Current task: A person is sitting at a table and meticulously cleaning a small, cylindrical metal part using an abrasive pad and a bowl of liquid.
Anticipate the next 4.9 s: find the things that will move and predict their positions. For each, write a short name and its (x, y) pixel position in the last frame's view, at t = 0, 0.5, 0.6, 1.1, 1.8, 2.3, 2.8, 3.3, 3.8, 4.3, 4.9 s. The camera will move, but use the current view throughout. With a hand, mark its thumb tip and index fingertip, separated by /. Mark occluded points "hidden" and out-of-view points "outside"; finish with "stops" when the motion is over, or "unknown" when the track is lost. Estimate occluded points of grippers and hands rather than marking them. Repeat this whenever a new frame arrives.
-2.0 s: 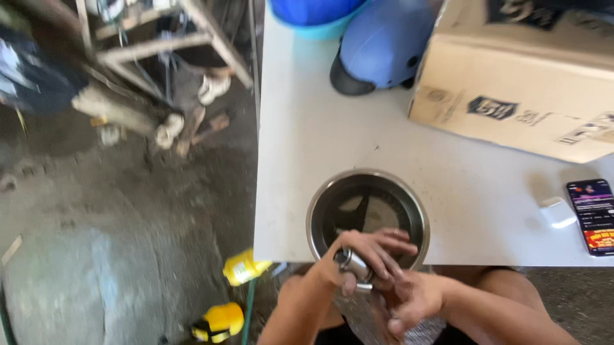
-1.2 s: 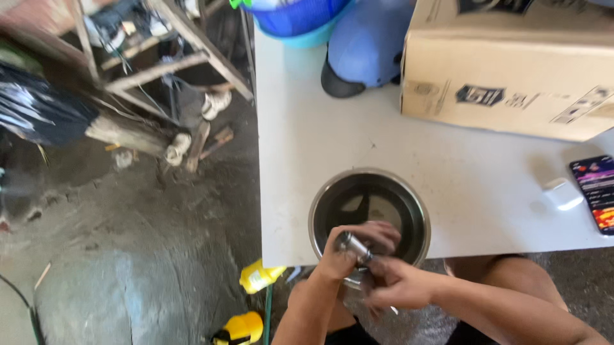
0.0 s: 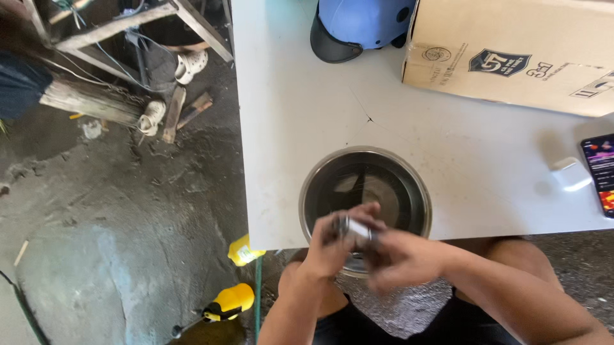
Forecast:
small cylindrical metal part: (357, 230) (359, 217) (358, 222) (359, 205) (358, 215) (358, 219) (360, 215) (363, 215) (358, 214) (361, 212) (364, 224)
left hand: (359, 240)/(372, 230) (362, 226)/(370, 214) (363, 235)/(371, 219) (354, 218)/(360, 210) (365, 227)/(367, 214) (359, 226)/(367, 216) (362, 225)/(370, 216) (361, 223)/(372, 211) (357, 222)/(369, 207) (357, 222)/(371, 213) (362, 238)/(373, 222)
right hand: (376, 284)/(359, 269) (368, 245)/(377, 236) (370, 261)/(364, 243) (367, 233)/(371, 220) (363, 252)/(375, 242) (366, 255)/(368, 244) (368, 257)/(372, 251) (372, 254)/(374, 245) (369, 262)/(369, 253) (371, 256)/(370, 243) (372, 273)/(374, 266)

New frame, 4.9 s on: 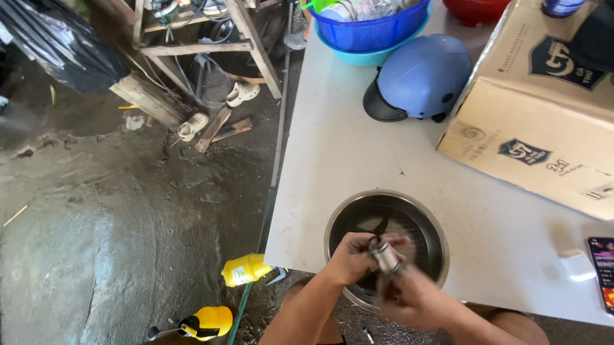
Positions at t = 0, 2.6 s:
left hand: (387, 266)/(399, 255) (385, 280)/(413, 271)
right hand: (381, 309)/(384, 303) (384, 309)/(377, 292)

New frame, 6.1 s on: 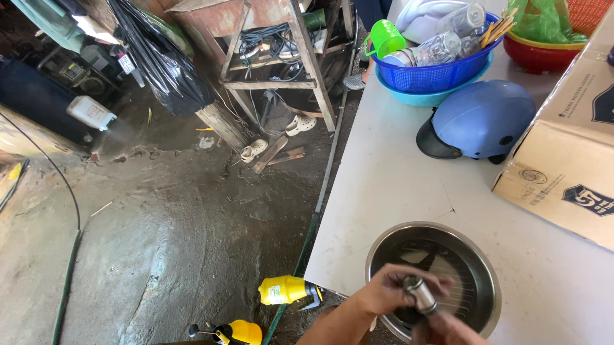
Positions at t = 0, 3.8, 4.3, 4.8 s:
small cylindrical metal part: (421, 295) (424, 280) (423, 275) (423, 271)
left hand: (416, 305)/(438, 285) (429, 286)/(444, 286) (430, 285)/(437, 276) (429, 276)/(429, 273)
right hand: (413, 336)/(412, 325) (427, 297)/(421, 284) (413, 313)/(420, 296) (416, 309)/(429, 293)

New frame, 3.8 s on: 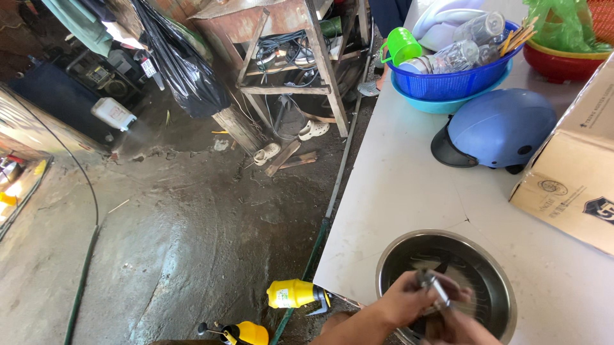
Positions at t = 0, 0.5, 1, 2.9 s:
left hand: (443, 295)/(458, 296) (443, 294)/(451, 286) (443, 286)/(443, 283) (441, 312)/(454, 295)
right hand: (439, 308)/(433, 295) (424, 324)/(432, 306) (428, 320)/(442, 304) (441, 306)/(449, 300)

